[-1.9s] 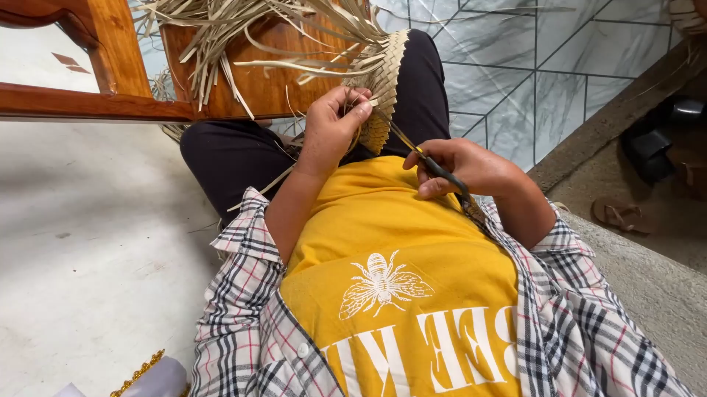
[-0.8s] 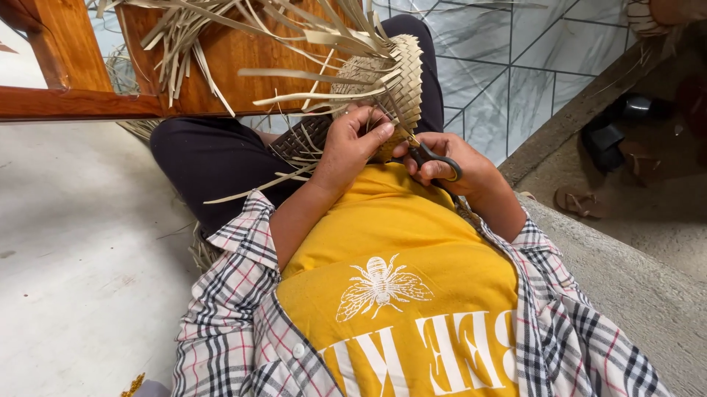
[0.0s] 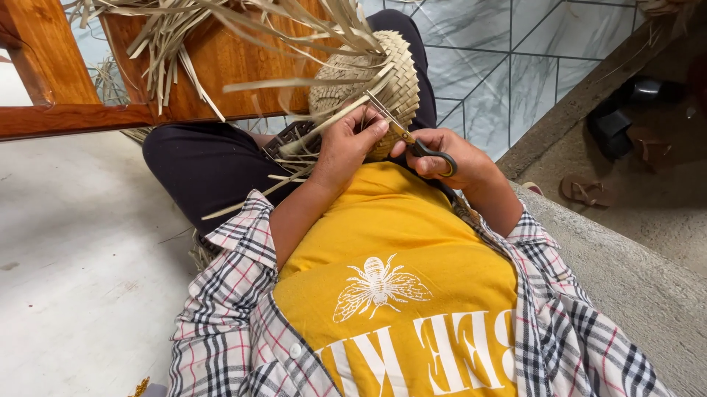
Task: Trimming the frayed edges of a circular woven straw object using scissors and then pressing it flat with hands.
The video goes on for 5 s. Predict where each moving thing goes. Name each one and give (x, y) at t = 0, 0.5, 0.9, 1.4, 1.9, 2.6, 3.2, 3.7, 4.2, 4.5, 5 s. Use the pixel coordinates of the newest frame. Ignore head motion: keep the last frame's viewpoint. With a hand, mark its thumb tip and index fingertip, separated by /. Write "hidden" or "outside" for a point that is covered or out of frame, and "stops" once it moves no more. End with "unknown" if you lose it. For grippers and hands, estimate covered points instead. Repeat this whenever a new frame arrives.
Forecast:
black-handled scissors: (410, 139) (463, 84) (433, 74) (429, 79) (418, 104) (425, 147) (418, 152) (413, 146) (441, 154) (463, 64) (418, 66)
bunch of straw trimmings: (298, 165) (302, 163) (300, 150) (284, 158) (277, 165) (281, 160) (293, 160) (292, 161) (289, 169) (291, 171) (275, 161)
left hand: (385, 123)/(385, 123) (382, 132)/(381, 137) (372, 119)/(360, 106) (367, 126)/(375, 107) (371, 128)/(367, 130) (368, 114)/(366, 112) (384, 130)/(380, 128) (384, 133)/(380, 134) (390, 136)/(387, 134) (384, 143)/(385, 138) (367, 126)/(358, 123)
right hand: (416, 167)/(399, 149) (439, 113)/(441, 86) (404, 109)/(414, 83) (401, 120)/(411, 92) (387, 128)/(400, 97) (415, 194)/(412, 157) (415, 189)/(405, 166) (419, 176)/(407, 165) (444, 199)/(439, 174) (432, 90)/(438, 67) (390, 105)/(399, 80)

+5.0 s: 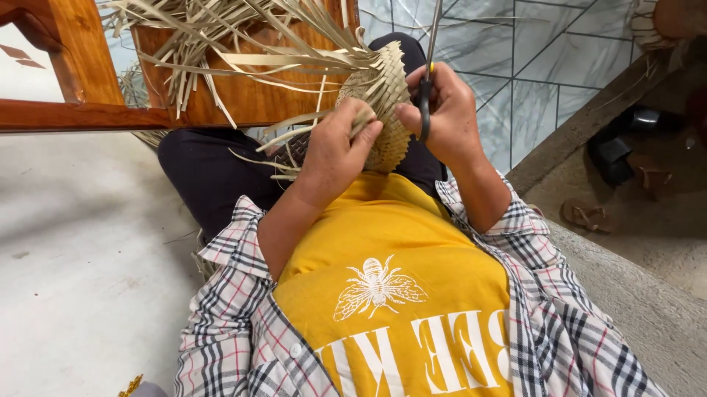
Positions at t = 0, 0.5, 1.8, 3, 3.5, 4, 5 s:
round woven straw piece: (376, 97) (378, 102) (378, 103) (381, 112) (380, 111) (375, 106) (381, 111)
black-handled scissors: (428, 75) (423, 80) (449, 173) (425, 157) (426, 154) (502, 140) (422, 94)
bunch of straw trimmings: (289, 157) (278, 163) (287, 164) (292, 173) (292, 174) (293, 171) (278, 155)
left hand: (377, 128)/(370, 124) (371, 144)/(376, 123) (382, 131)/(383, 128) (395, 142)/(389, 141) (395, 143)/(390, 142) (383, 142)/(383, 139) (367, 127)/(370, 123)
right hand: (400, 110)/(409, 88) (396, 112)/(409, 90) (449, 217)/(445, 195) (435, 190)/(421, 176) (438, 190)/(426, 173) (496, 179)/(481, 150) (394, 134)/(402, 105)

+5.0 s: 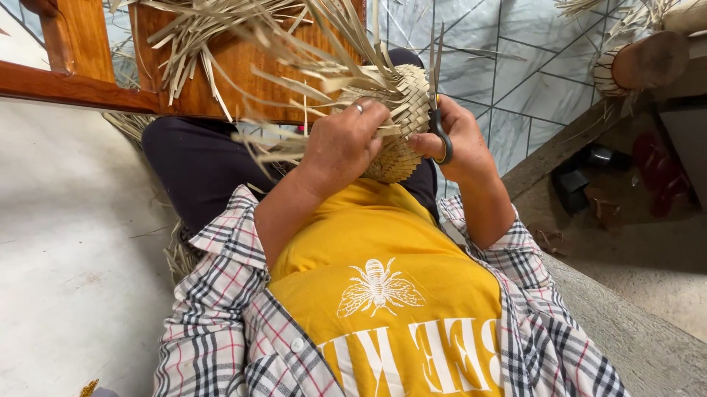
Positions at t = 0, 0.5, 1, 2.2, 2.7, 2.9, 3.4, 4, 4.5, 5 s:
round woven straw piece: (393, 116) (396, 114) (385, 111) (390, 109) (386, 111) (382, 110) (380, 110) (379, 103) (347, 98) (377, 111)
black-handled scissors: (435, 104) (436, 109) (421, 127) (426, 179) (412, 162) (409, 160) (412, 159) (462, 102) (437, 94) (440, 99)
bunch of straw trimmings: (287, 149) (287, 153) (289, 162) (298, 161) (295, 166) (295, 164) (295, 165) (296, 161) (279, 161) (291, 155)
left hand: (378, 130)/(383, 126) (378, 156)/(384, 138) (388, 146)/(382, 151) (383, 132)/(382, 142) (387, 141)/(383, 153) (384, 140)/(382, 151) (387, 139)/(385, 148) (378, 118)/(377, 127) (356, 135)/(355, 126) (378, 146)/(385, 128)
right hand: (404, 139)/(413, 113) (399, 136)/(413, 111) (392, 148)/(409, 122) (426, 215)/(416, 195) (413, 190)/(403, 180) (412, 188)/(400, 177) (411, 191)/(407, 177) (435, 123)/(440, 102) (411, 116)/(423, 100) (405, 118)/(422, 104)

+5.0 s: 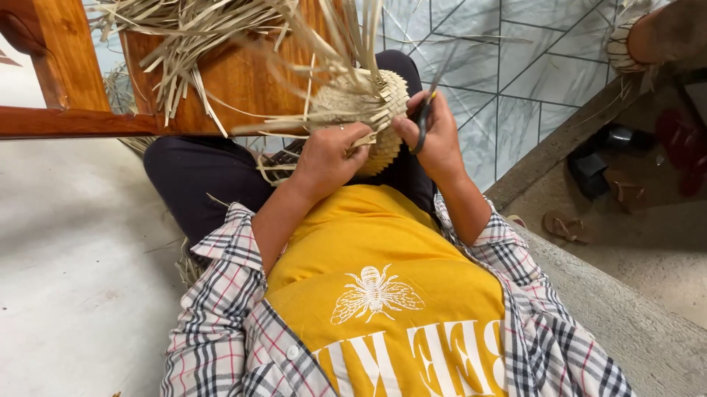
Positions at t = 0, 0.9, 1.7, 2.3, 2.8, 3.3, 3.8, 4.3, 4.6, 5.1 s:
round woven straw piece: (365, 116) (385, 123) (375, 125) (373, 125) (371, 124) (370, 123) (386, 126) (410, 138) (414, 129) (397, 118)
black-handled scissors: (428, 99) (423, 130) (416, 191) (403, 180) (400, 176) (432, 192) (447, 107) (481, 128) (479, 109) (446, 113)
bunch of straw trimmings: (282, 165) (288, 147) (278, 164) (282, 164) (285, 162) (289, 153) (230, 139) outside hidden hidden
left hand: (367, 150)/(373, 132) (377, 162)/(373, 154) (371, 167)/(369, 159) (372, 167)/(371, 158) (371, 165)/(369, 157) (368, 167)/(367, 159) (343, 151)/(351, 140) outside outside (376, 150)/(384, 142)
right hand: (393, 120)/(410, 105) (393, 155)/(410, 130) (424, 227)/(410, 205) (413, 207)/(397, 194) (408, 205)/(398, 192) (437, 232)/(437, 209) (415, 137)/(428, 112) (466, 149)/(455, 121) (455, 138)/(458, 106) (406, 139)/(426, 111)

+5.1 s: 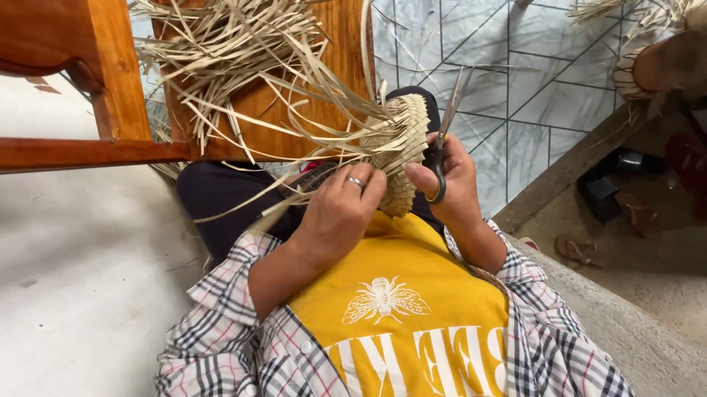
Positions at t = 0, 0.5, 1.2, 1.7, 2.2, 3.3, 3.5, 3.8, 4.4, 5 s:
round woven straw piece: (394, 149) (403, 123) (368, 133) (380, 146) (372, 141) (363, 141) (363, 140) (362, 145) (369, 126) (352, 131)
black-handled scissors: (440, 143) (438, 181) (424, 169) (449, 223) (423, 212) (402, 195) (401, 194) (447, 204) (422, 140) (408, 160)
left hand: (375, 178)/(382, 171) (389, 204)/(379, 193) (395, 182)/(388, 189) (399, 181)/(391, 185) (383, 177)/(383, 184) (376, 184)/(375, 184) (375, 185)/(375, 185) (371, 178)/(374, 181) (394, 181)/(390, 161) (337, 157)/(320, 160)
right hand: (403, 167)/(423, 142) (396, 180)/(417, 165) (388, 183)/(408, 167) (454, 256)/(442, 235) (429, 244)/(415, 224) (405, 226)/(396, 212) (404, 226)/(397, 212) (447, 238)/(450, 222) (388, 150)/(405, 131) (367, 176)/(391, 163)

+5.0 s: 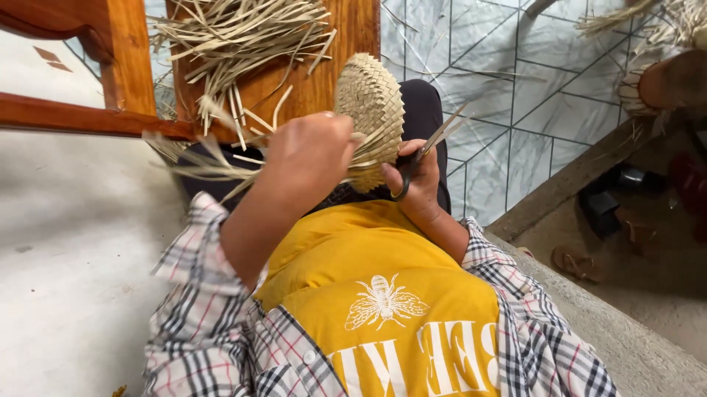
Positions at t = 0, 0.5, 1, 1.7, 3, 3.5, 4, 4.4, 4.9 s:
round woven straw piece: (369, 119) (402, 130) (387, 143) (386, 142) stops
black-handled scissors: (422, 152) (459, 143) (461, 172) (444, 192) (436, 188) (447, 151) (455, 204) (449, 198) (437, 179)
left hand: (353, 144)/(337, 146) (409, 165)/(407, 160) (404, 170)/(400, 171) (405, 173)/(404, 173) (404, 168)/(406, 171) (404, 173)/(392, 174) (407, 166)/(405, 163) stops
right hand: (380, 166)/(405, 154) (421, 160)/(440, 142) (432, 200)/(446, 171) (459, 213)/(435, 208) (442, 221)/(430, 205) (422, 172)/(435, 154) (461, 231)/(444, 213) (465, 221)/(443, 214) (454, 190)/(430, 196)

